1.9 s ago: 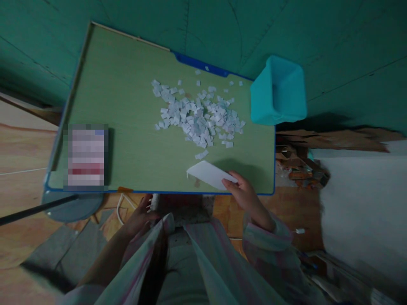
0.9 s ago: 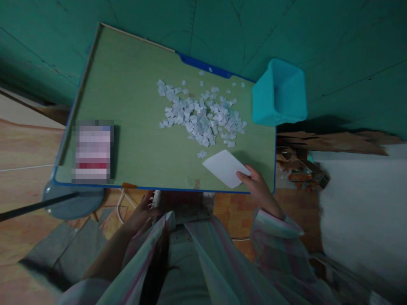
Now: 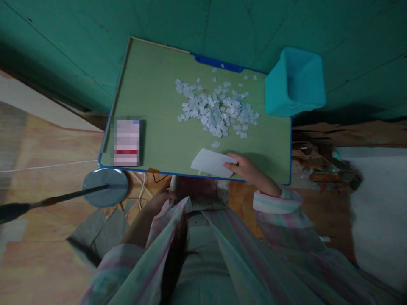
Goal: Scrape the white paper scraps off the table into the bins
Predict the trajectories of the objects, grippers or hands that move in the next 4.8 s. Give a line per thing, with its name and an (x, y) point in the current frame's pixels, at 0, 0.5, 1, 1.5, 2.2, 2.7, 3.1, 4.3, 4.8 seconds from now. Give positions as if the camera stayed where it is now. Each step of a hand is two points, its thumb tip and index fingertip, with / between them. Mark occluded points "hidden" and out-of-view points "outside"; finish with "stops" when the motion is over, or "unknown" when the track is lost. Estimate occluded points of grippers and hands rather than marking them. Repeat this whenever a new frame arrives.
white plastic scraper card: (214, 164) (223, 164) (254, 144) (259, 130) (261, 131) (269, 129) (272, 139) (270, 142) (268, 146)
right hand: (223, 164)/(221, 160) (233, 167)/(231, 164) (264, 147)/(263, 146) (270, 132)/(269, 131) (270, 136)/(268, 136) (276, 133)/(274, 132) (279, 143)/(277, 143) (277, 147)/(276, 146) (275, 151)/(273, 149)

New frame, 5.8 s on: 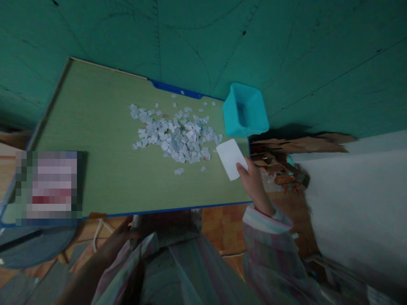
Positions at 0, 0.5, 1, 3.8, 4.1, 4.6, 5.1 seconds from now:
white plastic scraper card: (231, 158) (240, 174) (231, 186) (214, 179) (227, 182) (220, 185) (225, 183)
right hand: (237, 163)/(236, 160) (247, 179)/(246, 176) (240, 189)/(239, 187) (221, 186)/(222, 183) (234, 187)/(234, 185) (227, 192)/(228, 189) (230, 188)/(231, 187)

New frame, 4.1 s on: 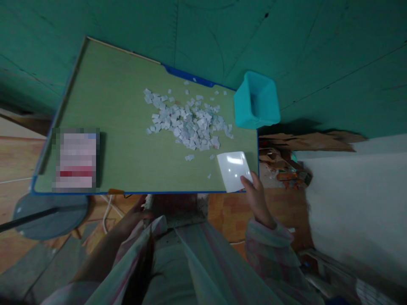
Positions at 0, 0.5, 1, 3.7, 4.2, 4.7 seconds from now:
white plastic scraper card: (234, 171) (228, 173) (233, 171) (237, 156) (230, 156) (230, 161)
right hand: (241, 176)/(241, 174) (234, 179)/(235, 177) (238, 176)/(238, 176) (243, 166)/(242, 164) (239, 164)/(236, 160) (240, 169)/(235, 166)

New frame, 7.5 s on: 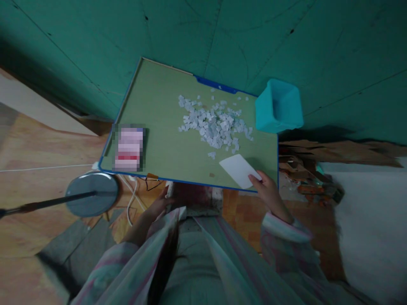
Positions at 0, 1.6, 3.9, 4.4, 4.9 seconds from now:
white plastic scraper card: (240, 170) (199, 179) (247, 150) (249, 156) (248, 168)
right hand: (249, 176)/(248, 176) (211, 183)/(208, 184) (253, 152)/(251, 154) (255, 159)/(253, 160) (254, 171)/(252, 172)

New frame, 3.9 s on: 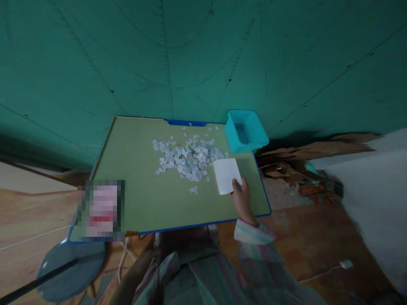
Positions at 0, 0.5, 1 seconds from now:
white plastic scraper card: (227, 175) (231, 180) (233, 194)
right hand: (232, 178)/(232, 179) (237, 183)/(237, 183) (239, 196)/(239, 196)

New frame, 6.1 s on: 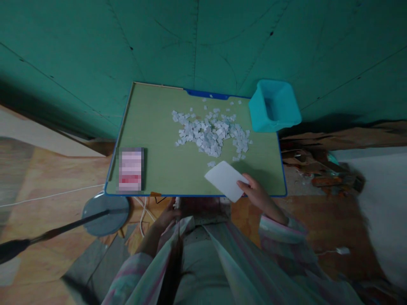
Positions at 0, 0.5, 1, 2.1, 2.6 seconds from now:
white plastic scraper card: (226, 180) (233, 169) (227, 162) (240, 172) (242, 168)
right hand: (236, 182)/(234, 180) (242, 171)/(241, 172) (237, 165)/(237, 167) (252, 174)/(251, 175) (250, 171)/(249, 173)

